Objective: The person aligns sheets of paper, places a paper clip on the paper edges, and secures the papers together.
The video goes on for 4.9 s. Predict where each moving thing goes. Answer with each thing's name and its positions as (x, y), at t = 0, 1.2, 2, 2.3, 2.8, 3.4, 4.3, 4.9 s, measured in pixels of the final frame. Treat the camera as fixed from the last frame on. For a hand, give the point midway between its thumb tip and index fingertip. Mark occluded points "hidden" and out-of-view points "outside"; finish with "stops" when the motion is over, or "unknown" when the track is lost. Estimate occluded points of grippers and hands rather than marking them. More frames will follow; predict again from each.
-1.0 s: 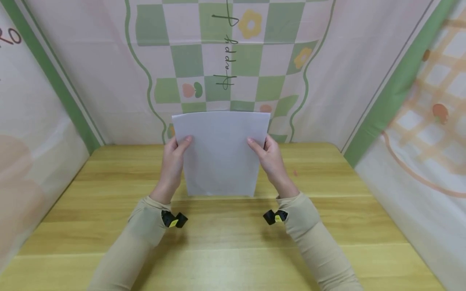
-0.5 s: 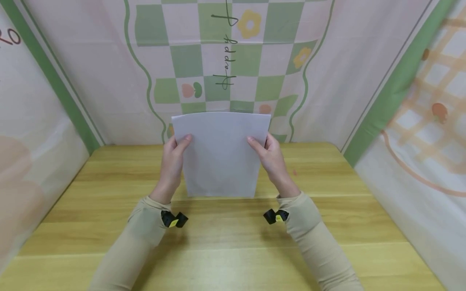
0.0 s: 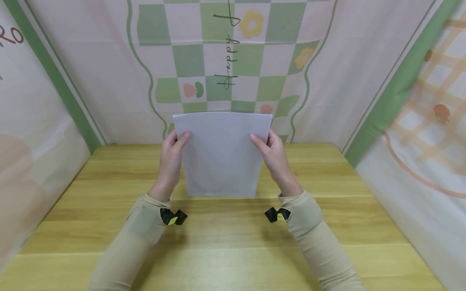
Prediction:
left hand: (199, 130) (196, 127) (198, 130) (199, 137) (203, 146) (203, 149) (207, 160) (205, 159)
right hand: (261, 132) (261, 128) (261, 131) (259, 139) (256, 148) (256, 152) (254, 163) (253, 163)

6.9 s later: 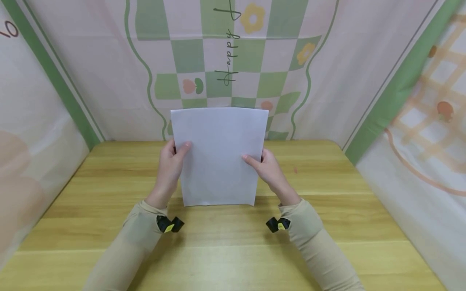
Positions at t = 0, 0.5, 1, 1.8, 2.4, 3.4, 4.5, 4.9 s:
left hand: (198, 140) (194, 134) (192, 130) (189, 124) (186, 121) stops
right hand: (253, 151) (254, 150) (254, 150) (255, 150) (255, 151) (259, 153) (269, 168) (276, 169)

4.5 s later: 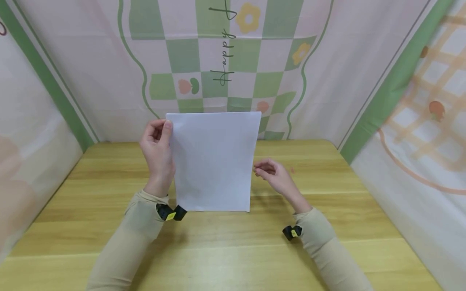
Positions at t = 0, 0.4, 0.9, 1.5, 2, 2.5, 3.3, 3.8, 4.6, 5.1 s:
right hand: (265, 167) (272, 169) (282, 169) (292, 167) (297, 171) (299, 172) (302, 173) (306, 170) stops

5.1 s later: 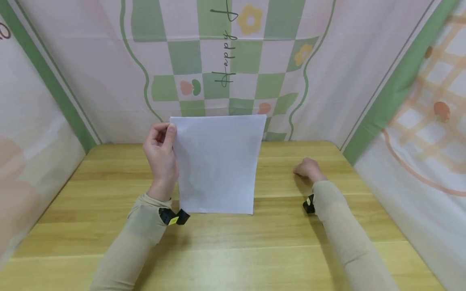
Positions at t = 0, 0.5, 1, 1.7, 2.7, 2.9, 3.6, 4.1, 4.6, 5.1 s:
small pink paper clip: hidden hidden (295, 173) (294, 172) (292, 165) (290, 164) (288, 160) (286, 156) (283, 152) (278, 146)
right hand: (308, 173) (306, 173) (306, 173) (306, 168) (302, 159) (301, 158) (299, 153) (297, 150) (294, 145) (288, 141)

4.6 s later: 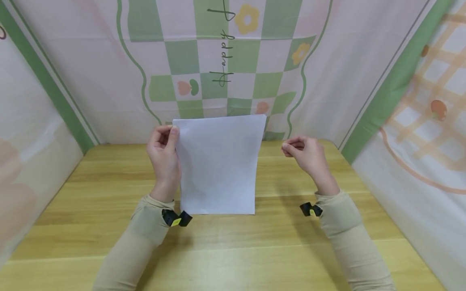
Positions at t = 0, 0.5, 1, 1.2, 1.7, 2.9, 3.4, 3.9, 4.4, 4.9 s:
stack of white paper sheets: (218, 165) (220, 166) (222, 168) (223, 168) (224, 169) (225, 170) (225, 171) (228, 173) stops
small pink paper clip: (282, 151) (276, 146) (271, 141) (269, 138) (263, 132) (247, 124) (239, 122) (234, 121) (231, 120) (224, 120)
left hand: (186, 126) (188, 127) (192, 129) (193, 129) (195, 129) (198, 130) (198, 131) (201, 131) stops
right hand: (293, 145) (287, 141) (283, 136) (282, 133) (275, 128) (259, 118) (251, 117) (247, 114) (242, 113) (234, 114)

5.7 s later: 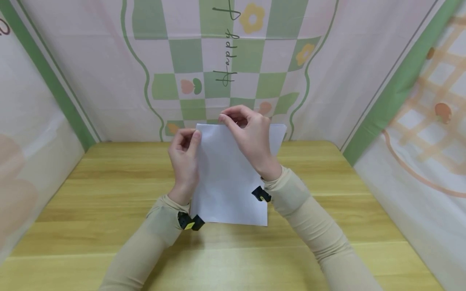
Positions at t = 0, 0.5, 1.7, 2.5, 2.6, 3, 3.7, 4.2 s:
small pink paper clip: (220, 120) (217, 122) (214, 122) (213, 124) stops

